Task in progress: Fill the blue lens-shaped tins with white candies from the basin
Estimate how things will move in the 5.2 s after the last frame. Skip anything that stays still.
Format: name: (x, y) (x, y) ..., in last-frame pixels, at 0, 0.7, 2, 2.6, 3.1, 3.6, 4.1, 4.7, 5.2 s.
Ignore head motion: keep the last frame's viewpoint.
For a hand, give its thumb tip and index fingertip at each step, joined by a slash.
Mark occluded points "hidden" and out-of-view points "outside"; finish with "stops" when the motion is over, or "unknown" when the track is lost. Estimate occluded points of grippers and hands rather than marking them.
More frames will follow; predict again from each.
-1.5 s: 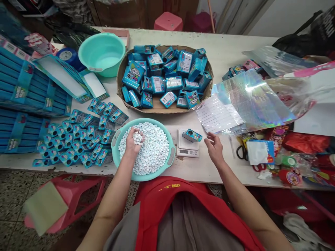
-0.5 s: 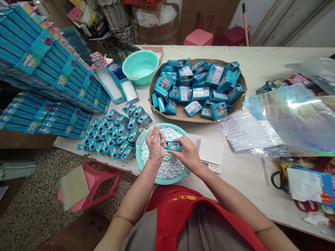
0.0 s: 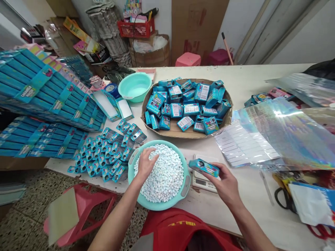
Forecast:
blue candy tin: (204, 168) (215, 167) stops
blue candy tin: hidden (185, 151) (163, 175) (165, 170) (165, 166) (165, 168) (167, 165) (179, 168) (162, 173)
left hand: (158, 152)/(157, 148) (177, 154)/(176, 145) (147, 156)/(147, 157) (148, 150)/(146, 151) (150, 150)/(147, 150) (151, 151)/(147, 148) (147, 147)/(150, 148) (165, 160)/(164, 161) (146, 156)/(146, 159)
right hand: (204, 171)/(209, 165) (198, 166)/(196, 155) (161, 178)/(159, 169) (157, 175)/(162, 163) (158, 171)/(164, 161) (158, 173)/(164, 162) (160, 170)/(166, 159) (175, 173)/(181, 163) (158, 178)/(161, 167)

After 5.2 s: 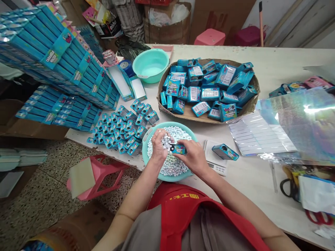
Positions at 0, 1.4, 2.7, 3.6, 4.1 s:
blue candy tin: (178, 149) (179, 145) (269, 182) (270, 181) (263, 178)
left hand: (166, 130)/(164, 134) (171, 123)/(170, 127) (220, 145)/(218, 144) (209, 137)/(209, 135) (213, 142)/(219, 139)
right hand: (174, 152)/(177, 143) (172, 148)/(177, 140) (269, 181)/(282, 183) (270, 179)/(283, 181) (263, 176)/(277, 178)

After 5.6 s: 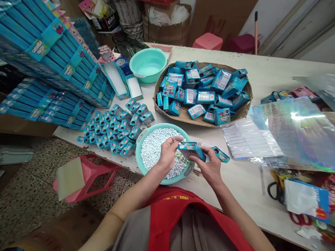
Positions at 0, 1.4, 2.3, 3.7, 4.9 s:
blue candy tin: (220, 155) (125, 166) (129, 155) stops
blue candy tin: (192, 149) (216, 156) (219, 153) stops
blue candy tin: (166, 103) (166, 103) (166, 103) (166, 102) (192, 173)
left hand: (180, 142)/(183, 139) (125, 167)/(122, 163) (168, 142)/(165, 146) (171, 106)/(166, 100) (178, 141)/(175, 139)
right hand: (192, 155)/(198, 149) (214, 164)/(220, 159) (218, 155)/(224, 152) (220, 155)/(225, 153) (190, 177)/(194, 168)

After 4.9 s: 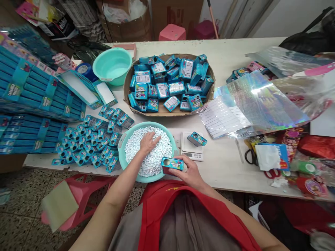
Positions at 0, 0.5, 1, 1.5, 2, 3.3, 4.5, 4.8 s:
blue candy tin: (173, 165) (159, 151) (151, 153) (151, 152) (152, 149) (165, 144) (152, 145) (152, 146)
left hand: (159, 137)/(157, 136) (139, 136)/(140, 139) (133, 132)/(135, 136) (134, 130)/(137, 138) (133, 130)/(140, 136) (149, 136)/(148, 141) (138, 125)/(139, 131) (136, 125)/(137, 130)
right hand: (169, 169)/(173, 160) (157, 155)/(160, 148) (148, 156)/(150, 149) (147, 154)/(149, 147) (149, 153)/(151, 145) (163, 147)/(166, 140) (149, 148)/(151, 140) (148, 148)/(150, 141)

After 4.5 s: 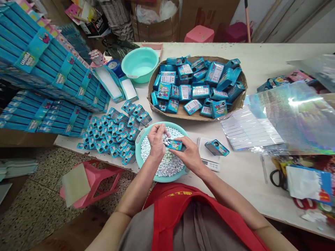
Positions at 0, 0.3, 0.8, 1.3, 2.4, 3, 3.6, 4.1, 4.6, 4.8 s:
blue candy tin: (217, 148) (217, 148) (217, 148) (217, 148) (217, 148) (217, 148) (224, 149) (219, 146) (217, 141) (172, 110)
blue candy tin: (174, 144) (173, 145) (173, 145) (184, 150) (272, 185) (260, 178) (260, 176) (250, 167) (239, 163) (221, 153)
left hand: (164, 122)/(163, 128) (163, 122)/(162, 127) (161, 126)/(162, 129) (154, 127)/(157, 130) unknown
right hand: (170, 147)/(173, 139) (169, 147)/(172, 139) (169, 149)/(172, 141) (181, 157)/(185, 146) (273, 184)/(283, 183) (262, 178)/(270, 175) (258, 174)/(264, 172) (251, 167)/(257, 165) (238, 161)/(245, 159) (220, 154)/(226, 150)

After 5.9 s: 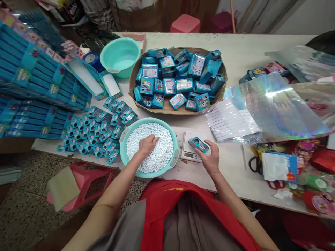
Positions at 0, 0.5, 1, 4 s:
blue candy tin: (199, 145) (170, 143) (157, 143) hidden
left hand: (157, 137)/(154, 141) (135, 124)/(137, 133) (131, 122)/(139, 133) (61, 151)/(62, 153)
right hand: (198, 148)/(204, 142) (167, 146)/(172, 139) (153, 145)/(155, 139) unknown

